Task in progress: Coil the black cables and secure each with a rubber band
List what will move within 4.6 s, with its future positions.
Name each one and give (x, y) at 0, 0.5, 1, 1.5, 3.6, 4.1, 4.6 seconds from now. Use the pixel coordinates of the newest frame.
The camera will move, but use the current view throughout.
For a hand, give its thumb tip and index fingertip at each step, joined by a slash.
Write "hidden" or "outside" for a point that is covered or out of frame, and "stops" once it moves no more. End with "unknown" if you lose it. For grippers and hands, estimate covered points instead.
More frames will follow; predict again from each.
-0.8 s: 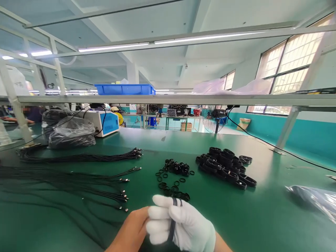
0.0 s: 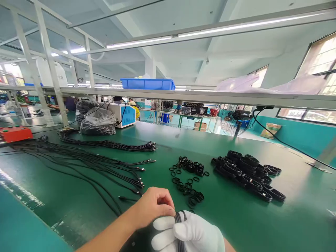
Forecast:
black USB cable: (178, 225) (185, 204) (171, 234) (176, 232) hidden (180, 244) (172, 219)
left hand: (174, 210)/(172, 212) (163, 220)/(169, 228) (166, 223)/(163, 215) (167, 212)/(171, 220) unknown
right hand: (176, 234)/(161, 229) (187, 186)/(179, 181) (169, 229)/(156, 232) (170, 223)/(159, 234) unknown

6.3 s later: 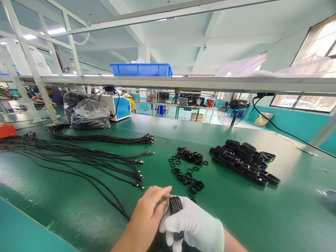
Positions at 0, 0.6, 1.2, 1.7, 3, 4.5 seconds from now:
black USB cable: (175, 207) (177, 206) (175, 212) (203, 184) (188, 194) (195, 207)
left hand: (166, 201)/(176, 190) (164, 210)/(174, 188) (163, 204)/(172, 207) (157, 185)/(158, 190) (174, 205)/(169, 209) unknown
right hand: (165, 230)/(160, 226) (167, 232)/(164, 228) (167, 240)/(165, 232) (193, 181)/(191, 178) (183, 204)/(183, 195) (198, 242)/(184, 200)

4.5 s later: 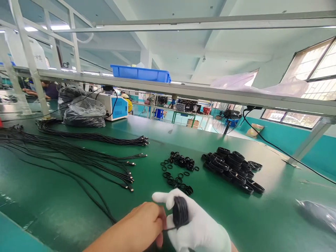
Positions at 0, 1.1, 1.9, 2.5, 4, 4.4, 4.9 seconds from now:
black USB cable: (180, 211) (163, 200) (164, 200) (163, 202) (164, 202) (163, 202) (162, 200)
right hand: (179, 246)/(171, 204) (164, 202)/(157, 193) (158, 216)/(162, 189) (156, 221)/(166, 184) (164, 197)/(161, 191) (165, 198)/(161, 190) (167, 194)/(160, 190)

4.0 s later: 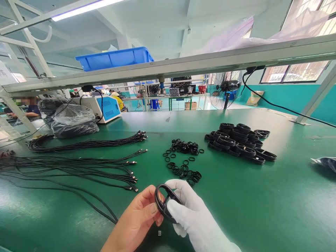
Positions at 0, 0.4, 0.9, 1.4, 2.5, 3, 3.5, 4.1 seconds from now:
black USB cable: (167, 204) (166, 203) (164, 202) (168, 202) (161, 215) (165, 209) (172, 212) (166, 210)
left hand: (160, 202)/(162, 201) (159, 202)/(162, 198) (158, 196)/(160, 198) (168, 205)/(164, 211) (152, 205)/(164, 202) (156, 201)/(166, 193) (154, 189)/(160, 189) (160, 208)/(161, 221)
right hand: (166, 199)/(162, 190) (166, 199)/(162, 190) (168, 196)/(161, 190) (160, 223)/(162, 203) outside/(147, 215) (159, 237)/(153, 209) (179, 210)/(157, 205) (169, 225)/(156, 215)

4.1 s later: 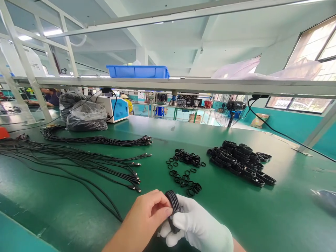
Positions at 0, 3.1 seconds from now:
black USB cable: (92, 185) (106, 221)
left hand: (167, 205)/(167, 217) (106, 228)/(111, 223)
right hand: (176, 218)/(163, 211) (160, 207)/(161, 200)

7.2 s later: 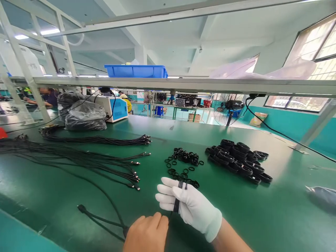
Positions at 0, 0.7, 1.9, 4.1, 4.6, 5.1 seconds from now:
black USB cable: (178, 198) (175, 201) (170, 227) (170, 225) (172, 210) (168, 214)
left hand: (157, 224)/(162, 230) (149, 216)/(156, 221) (163, 213)/(162, 214) (164, 211)/(176, 217) (167, 206)/(167, 199) (161, 205)/(164, 206)
right hand: (175, 189)/(167, 182) (176, 190)/(168, 184) (166, 226)/(153, 238) (160, 229)/(152, 204) (159, 234)/(152, 228) (158, 236)/(154, 235)

